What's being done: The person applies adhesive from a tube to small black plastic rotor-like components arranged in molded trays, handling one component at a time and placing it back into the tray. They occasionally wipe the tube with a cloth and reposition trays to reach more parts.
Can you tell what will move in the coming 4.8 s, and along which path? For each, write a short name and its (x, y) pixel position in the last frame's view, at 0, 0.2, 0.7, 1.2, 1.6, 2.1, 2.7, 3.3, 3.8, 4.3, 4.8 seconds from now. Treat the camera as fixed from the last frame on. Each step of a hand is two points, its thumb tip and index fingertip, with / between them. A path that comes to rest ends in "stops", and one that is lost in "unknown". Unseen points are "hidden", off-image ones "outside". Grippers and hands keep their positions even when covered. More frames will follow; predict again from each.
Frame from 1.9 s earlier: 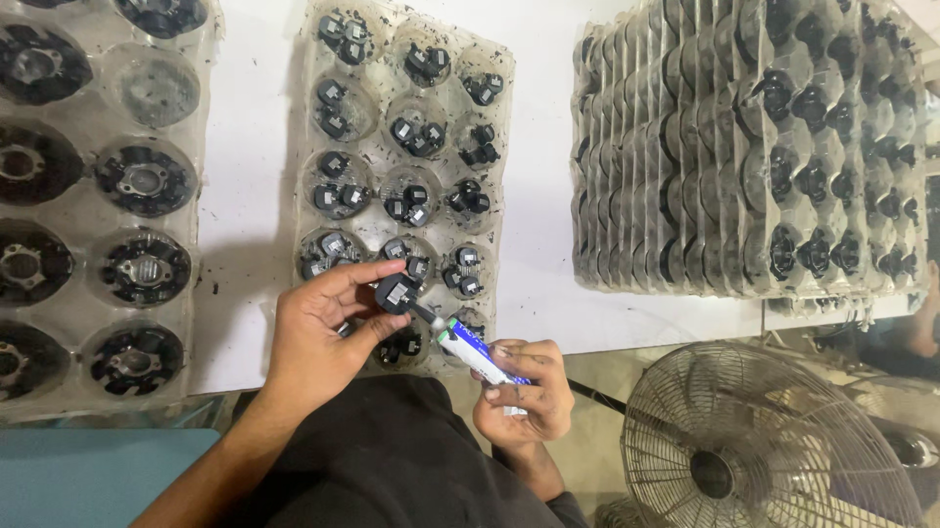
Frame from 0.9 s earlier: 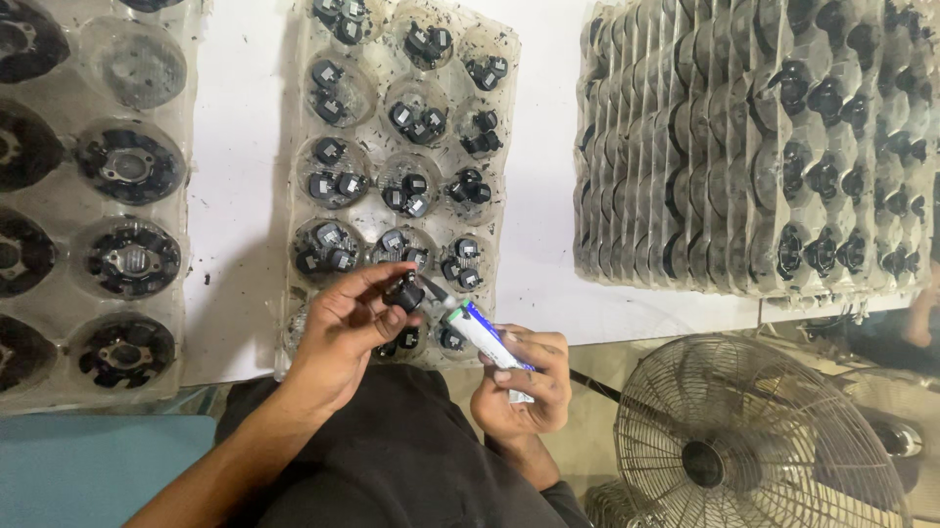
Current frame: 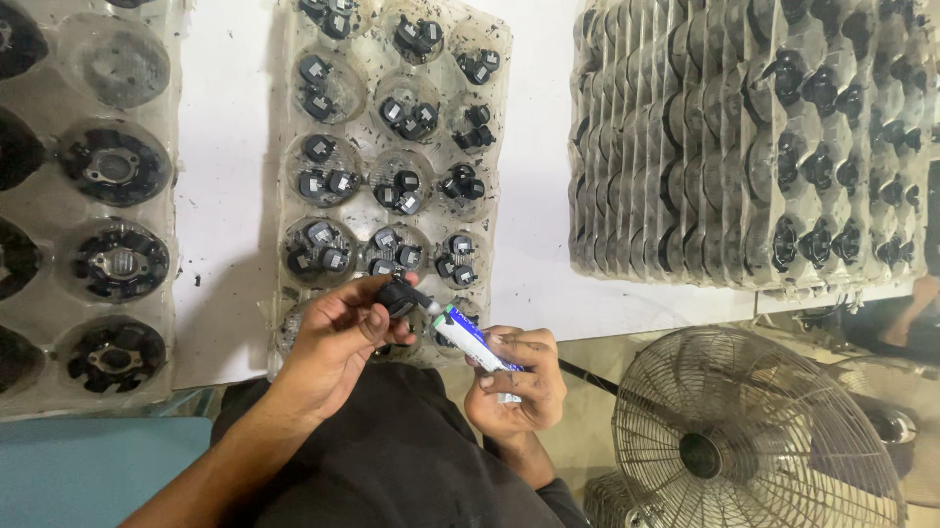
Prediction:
white and blue adhesive tube: (467, 339) (467, 338) (508, 315) (511, 298) (510, 293) (530, 301) (508, 298) (495, 307) (493, 311) stops
small black plastic component: (397, 298) (395, 299) (335, 118) (348, 97) stops
small black plastic component: (407, 182) (407, 182) (407, 182) (407, 182) (406, 168) (434, 182) (426, 228) (429, 247) (426, 247) (422, 247) (428, 257)
left hand: (384, 307)/(406, 282) (380, 307)/(404, 284) (345, 139)/(328, 108) (346, 109)/(344, 85) (410, 170)/(397, 157) (433, 195)/(424, 180) (420, 244)/(431, 199) (426, 264)/(434, 216) (425, 268)/(431, 217) (424, 269)/(427, 217) (429, 278)/(431, 232)
right hand: (483, 344)/(489, 376) (483, 345)/(490, 371) (510, 326)/(534, 345) (515, 312)/(536, 328) (514, 305)/(534, 321) (532, 312)/(554, 321) (513, 305)/(534, 328) (512, 318)/(520, 339) (510, 318)/(519, 346) (509, 324)/(517, 347) (512, 328)/(519, 347)

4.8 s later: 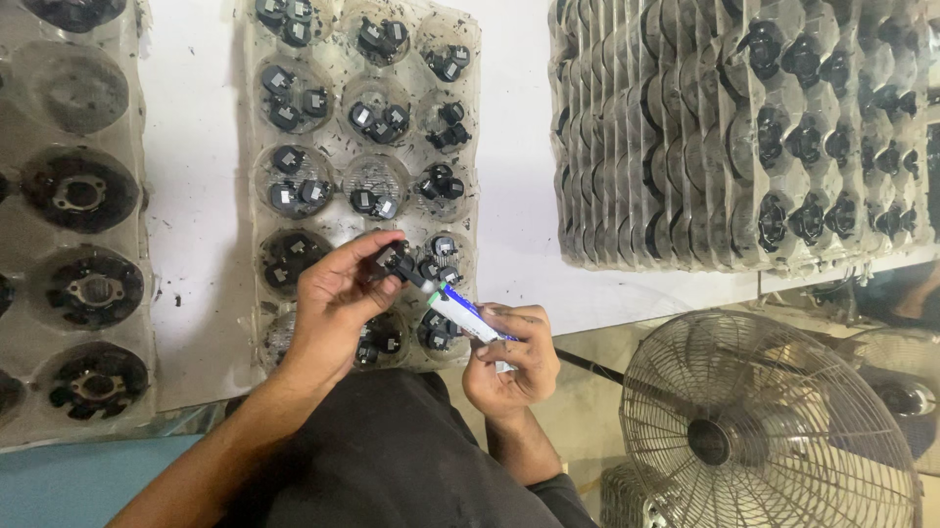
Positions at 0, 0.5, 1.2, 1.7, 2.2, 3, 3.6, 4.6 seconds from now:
white and blue adhesive tube: (464, 315) (474, 319) (471, 320) (514, 310) (520, 323) (513, 362) (563, 359) (632, 361)
small black plastic component: (395, 261) (408, 280) (396, 284) (351, 169) (372, 167) stops
small black plastic component: (361, 199) (361, 199) (361, 199) (361, 199) (361, 199) (362, 202) (365, 200) (602, 353)
left hand: (399, 282)/(397, 234) (403, 298)/(414, 262) (383, 291)/(407, 267) (359, 188)/(352, 154) (364, 173)/(375, 166) (365, 217)/(361, 192) (367, 211)/(356, 184) (570, 346)/(572, 310)
right hand: (486, 327)/(492, 347) (489, 325)/(497, 355) (483, 324)/(497, 354) (515, 319)/(537, 343) (524, 333)/(542, 356) (514, 373)/(532, 398) (562, 370)/(582, 390) (639, 365)/(668, 392)

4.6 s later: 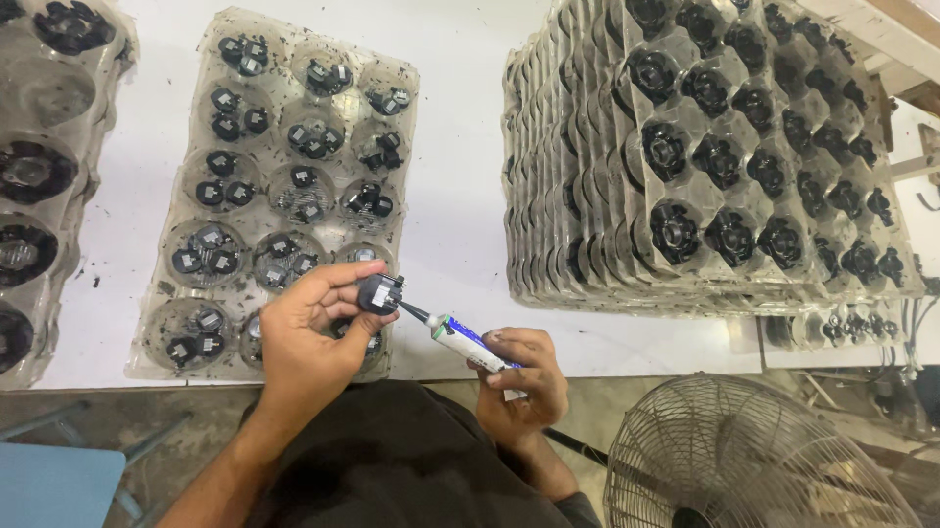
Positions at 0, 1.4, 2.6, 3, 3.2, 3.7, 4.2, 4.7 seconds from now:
white and blue adhesive tube: (468, 343) (476, 339) (474, 331) (465, 326) (473, 310) (474, 305) (481, 303) (481, 315)
small black plastic component: (379, 295) (401, 293) (406, 304) (395, 299) (370, 270) (282, 204) (283, 200) hidden
left hand: (383, 308)/(378, 265) (408, 314)/(403, 267) (394, 315)/(418, 292) (382, 308)/(406, 288) (366, 286)/(369, 263) (292, 219)/(270, 200) (292, 217)/(274, 196) (326, 212)/(281, 188)
right hand: (484, 352)/(501, 377) (494, 348)/(510, 371) (490, 335)/(505, 365) (484, 332)/(496, 351) (481, 317)/(502, 336) (477, 317)/(501, 329) (484, 315)/(504, 325) (481, 326)/(504, 335)

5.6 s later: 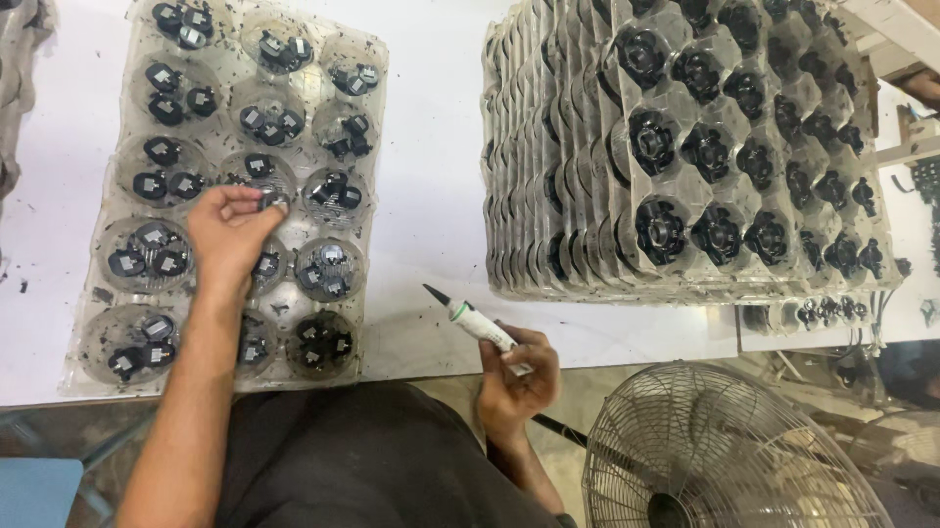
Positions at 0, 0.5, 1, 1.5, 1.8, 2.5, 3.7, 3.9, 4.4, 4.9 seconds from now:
white and blue adhesive tube: (483, 329) (426, 314) (416, 329) (409, 329) (411, 328) (411, 325) (414, 314) (428, 300) (430, 318) (404, 344)
small black plastic component: (272, 201) (265, 266) (298, 287) (302, 282) (308, 283) (327, 284) (334, 289) (292, 241) (267, 202) (266, 205)
left hand: (272, 209)/(250, 195) (290, 289)/(265, 240) (306, 313)/(306, 255) (313, 309)/(312, 252) (322, 306)/(318, 251) (342, 302)/(338, 255) (322, 298)/(345, 273) (293, 253)/(283, 221) (256, 219)/(266, 195) (242, 161)/(265, 135)
right hand: (483, 341)/(507, 351) (430, 323)/(464, 333) (423, 334)/(452, 361) (418, 328)/(444, 366) (422, 325)/(447, 365) (417, 325)/(447, 357) (421, 315)/(446, 347) (432, 308)/(458, 334) (433, 330)/(452, 355) (404, 358)/(414, 386)

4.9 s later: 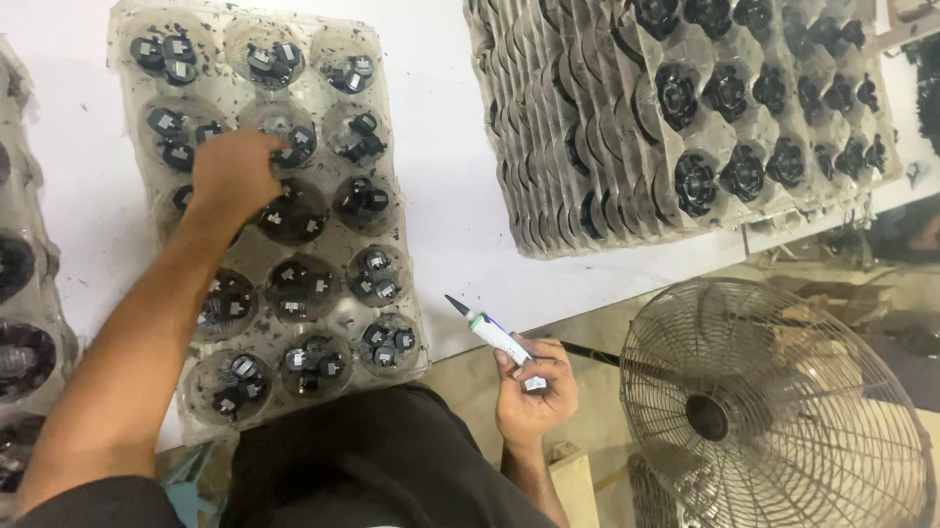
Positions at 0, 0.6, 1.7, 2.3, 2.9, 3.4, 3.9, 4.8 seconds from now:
white and blue adhesive tube: (499, 339) (458, 349) (407, 346) (479, 348) (522, 325) (517, 306) (533, 335) (527, 327)
small black plastic component: (272, 142) (235, 125) (185, 190) (256, 125) (270, 127) stops
small black plastic component: (350, 204) (350, 204) (350, 204) (350, 204) (353, 215) (400, 279) (451, 306) (450, 294)
left hand: (273, 186)/(288, 154) (263, 151)/(236, 130) (220, 204)/(199, 172) (252, 146)/(254, 124) (369, 216)/(353, 208) (417, 294)/(392, 265) (454, 321)/(454, 280) (457, 310)/(452, 270)
right hand: (501, 350)/(520, 373) (456, 363)/(479, 374) (404, 358)/(433, 383) (477, 361)/(499, 380) (523, 337)/(547, 349) (519, 322)/(554, 324) (533, 341)/(571, 361) (536, 327)/(566, 355)

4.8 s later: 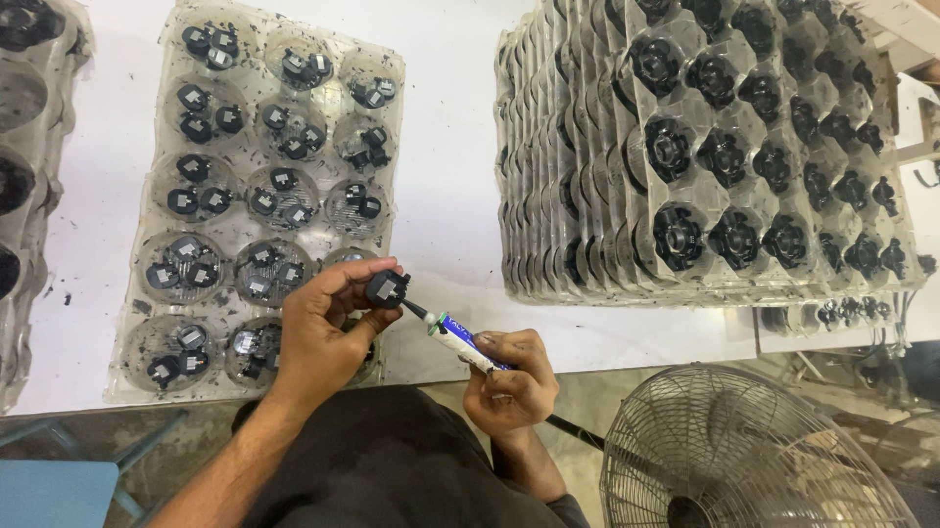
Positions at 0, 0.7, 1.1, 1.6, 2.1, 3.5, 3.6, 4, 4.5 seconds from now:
white and blue adhesive tube: (463, 342) (471, 345) (464, 343) (462, 340) (497, 331) (499, 345) (504, 346) (432, 338) (325, 373)
small black plastic component: (386, 289) (403, 304) (401, 312) (393, 312) (335, 222) (352, 230) stops
small black plastic component: (355, 192) (355, 192) (355, 192) (355, 192) (355, 192) (359, 178) (344, 181) (300, 266) (196, 293)
left hand: (393, 310)/(393, 265) (403, 323)/(408, 287) (390, 326)/(404, 296) (376, 317)/(393, 295) (340, 237)/(324, 215) (370, 187)/(345, 167) (359, 188)/(342, 170) (305, 286)/(297, 239) (211, 315)/(205, 262)
right hand: (474, 346)/(497, 380) (479, 345)/(500, 384) (476, 346)/(498, 380) (473, 345)/(494, 376) (495, 339)/(518, 367) (497, 356)/(520, 378) (499, 354)/(523, 372) (430, 354)/(466, 370) (328, 380)/(345, 422)

